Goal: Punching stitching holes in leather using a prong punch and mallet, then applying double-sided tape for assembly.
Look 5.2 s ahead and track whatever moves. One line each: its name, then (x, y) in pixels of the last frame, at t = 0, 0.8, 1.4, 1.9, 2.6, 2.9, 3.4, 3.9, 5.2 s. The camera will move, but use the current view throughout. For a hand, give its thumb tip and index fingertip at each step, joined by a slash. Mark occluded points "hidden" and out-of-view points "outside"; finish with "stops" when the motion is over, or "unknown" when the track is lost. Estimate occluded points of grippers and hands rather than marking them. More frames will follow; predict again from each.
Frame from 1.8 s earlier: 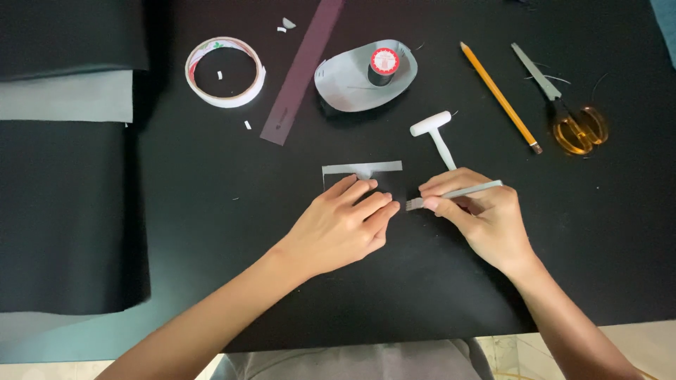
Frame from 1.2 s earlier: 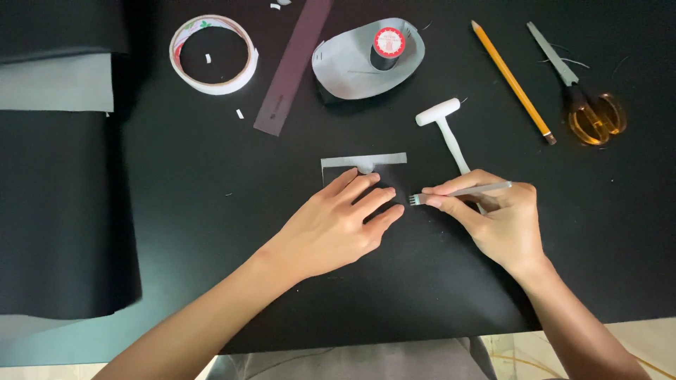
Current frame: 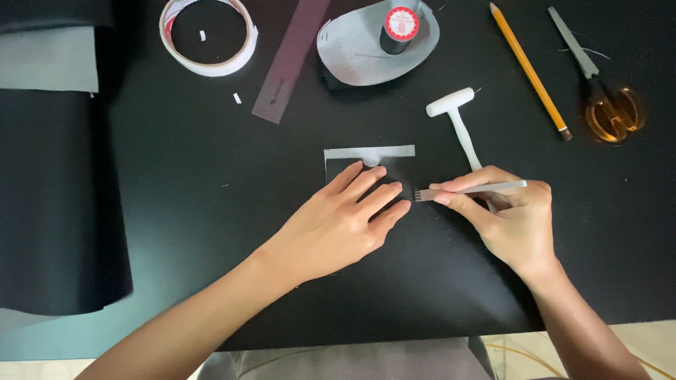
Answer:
left hand: (381, 225)/(403, 206) (384, 223)/(400, 206) (377, 220)/(396, 203) (385, 227)/(393, 203) (387, 225)/(393, 205) (385, 224)/(394, 203) (385, 224)/(392, 205) (388, 223)/(394, 206) (386, 226)/(390, 209)
right hand: (435, 199)/(444, 186) (437, 197)/(444, 191) (438, 197)/(445, 191) (442, 186)/(454, 180) (435, 201)/(451, 189) (434, 200)/(450, 187) (434, 200)/(450, 189) (434, 198)/(448, 186) (425, 192)/(432, 188)

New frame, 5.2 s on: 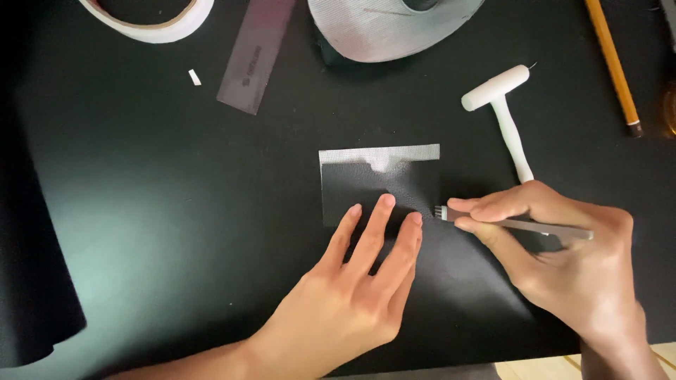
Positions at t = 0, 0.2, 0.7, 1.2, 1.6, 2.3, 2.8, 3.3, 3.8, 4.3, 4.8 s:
metal prong punch: (513, 224) (505, 229) (480, 234) (488, 263) (475, 250) (484, 250) (491, 247) (493, 262) (497, 255) stops
small white mallet: (509, 132) (509, 132) (509, 132) (509, 132) (499, 139) (610, 228) outside (546, 195) (510, 171) (588, 242) (633, 240)
left hand: (403, 267)/(407, 240) (400, 267)/(410, 239) (511, 278)/(527, 268) (509, 270)/(506, 269) (494, 259)/(482, 261) (495, 259)/(484, 261) (502, 267)/(500, 258) (513, 274)/(510, 267) (511, 267)/(504, 266) (511, 263)/(511, 259) (503, 265)/(506, 254)
right hand: (456, 221)/(467, 219) (453, 225)/(464, 224) (500, 214)/(505, 247) (542, 234)/(608, 157) (536, 197)/(552, 197) outside/(645, 284) outside outside/(648, 262) outside (655, 344)/(635, 334) (653, 328)/(630, 321)

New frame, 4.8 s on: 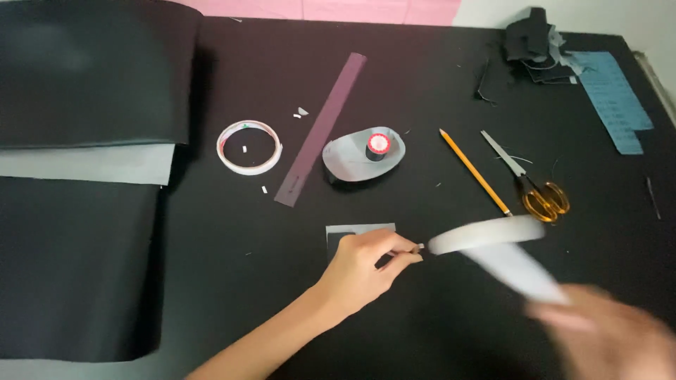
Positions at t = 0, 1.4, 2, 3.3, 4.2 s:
metal prong punch: (412, 249) (405, 248) (402, 240) (426, 226) (427, 229)
small white mallet: (512, 264) (460, 256) (422, 203) stops
small black and gray leather card holder: (343, 235) (343, 235) (343, 235) (376, 251) (389, 263)
left hand: (415, 256)/(414, 248) (415, 257)/(410, 250) (408, 246)/(401, 244) (391, 264)/(384, 231) (411, 262)/(407, 255)
right hand: (536, 315)/(529, 319) (496, 301)/(505, 308) (445, 232)/(449, 208) (407, 245)/(410, 237) (421, 237)/(422, 231)

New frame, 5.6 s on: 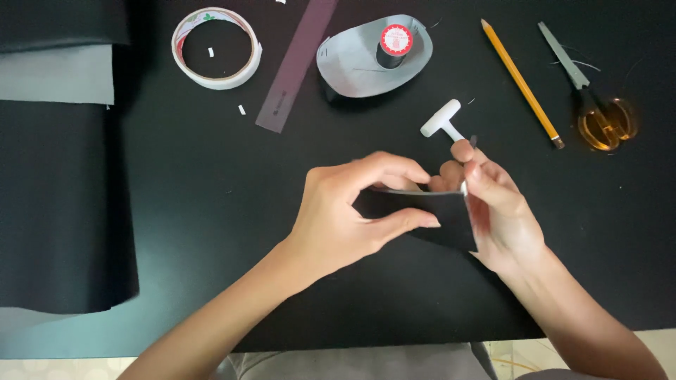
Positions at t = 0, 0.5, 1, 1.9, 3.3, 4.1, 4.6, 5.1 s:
metal prong punch: (469, 160) (462, 160) (459, 163) (501, 153) (507, 186) (502, 173) (485, 190) (498, 182)
small black and gray leather card holder: (420, 213) (433, 212) (421, 219) (407, 216) (406, 210) (396, 184) (394, 176) (393, 199)
left hand: (441, 221)/(427, 186) (427, 201)/(423, 179) (430, 212)/(422, 199) (415, 187)/(410, 190) (413, 187)/(412, 174) (434, 230)/(429, 224) (401, 178)/(392, 168) (396, 172)/(391, 174)
right hand: (469, 167)/(466, 167) (468, 151)/(460, 157) (461, 167)/(453, 160) (479, 160)/(475, 164) (453, 195)/(451, 211) (451, 187)/(477, 213) (438, 200)/(451, 212) (440, 196)/(441, 197)

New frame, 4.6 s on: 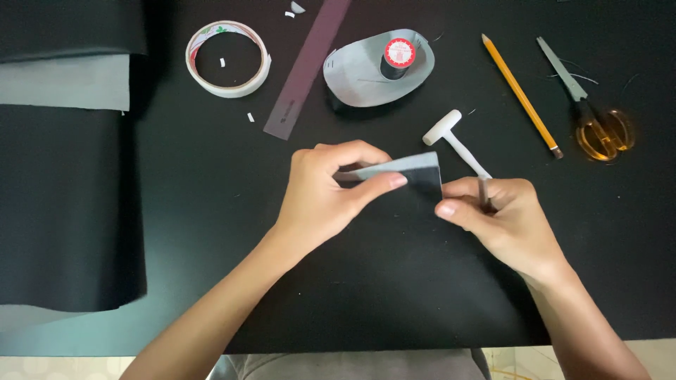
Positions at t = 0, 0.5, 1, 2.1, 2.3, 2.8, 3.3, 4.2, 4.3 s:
metal prong punch: (484, 194) (496, 188) (501, 178) (500, 218) (490, 219) (501, 210) (491, 197) (503, 197) (504, 198)
small black and gray leather card holder: (396, 179) (396, 202) (406, 207) (417, 188) (420, 187) (443, 194) (433, 199) (425, 223) (422, 223)
left hand: (403, 181)/(395, 172) (398, 175)/(393, 177) (400, 189)/(410, 159) (410, 193)/(407, 197) (419, 201)/(419, 172) (420, 206)/(429, 190) (415, 196)/(424, 183) (428, 199)/(430, 193) (428, 200)/(430, 190)
right hand: (439, 204)/(451, 216) (441, 200)/(441, 201) (447, 188)/(446, 192) (425, 227)/(434, 211) (418, 223)/(431, 208) (435, 205)/(444, 197) (433, 204)/(450, 191) (456, 195)/(444, 203) (450, 197)/(442, 202)

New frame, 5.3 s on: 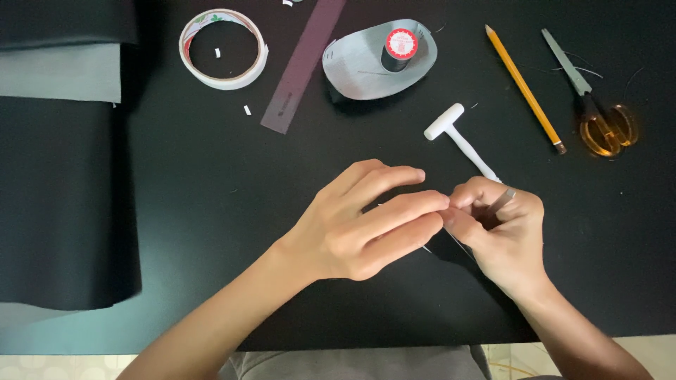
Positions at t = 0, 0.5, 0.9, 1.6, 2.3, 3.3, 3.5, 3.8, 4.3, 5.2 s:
metal prong punch: (499, 204) (497, 213) (498, 209) (496, 213) (489, 210) (481, 190) (487, 186) (484, 189) (485, 184) (490, 172)
small black and gray leather card holder: (438, 239) (443, 243) (442, 249) (438, 254) (417, 239) (414, 226) (415, 229) (414, 230) (413, 227) (416, 220)
left hand: (431, 205)/(429, 217) (434, 217)/(435, 218) (438, 235)/(438, 224) (430, 236)/(430, 234) (437, 211)/(435, 187) (426, 204)/(421, 162) (424, 201)/(424, 164) (421, 201)/(426, 156) (427, 207)/(421, 169) (423, 194)/(422, 192)
right hand: (444, 207)/(452, 224) (446, 216)/(451, 229) (448, 215)/(448, 228) (444, 211)/(440, 224) (450, 203)/(446, 212) (442, 203)/(438, 186) (447, 194)/(444, 186) (447, 193)/(439, 192) (448, 196)/(440, 197) (456, 181)/(453, 190)

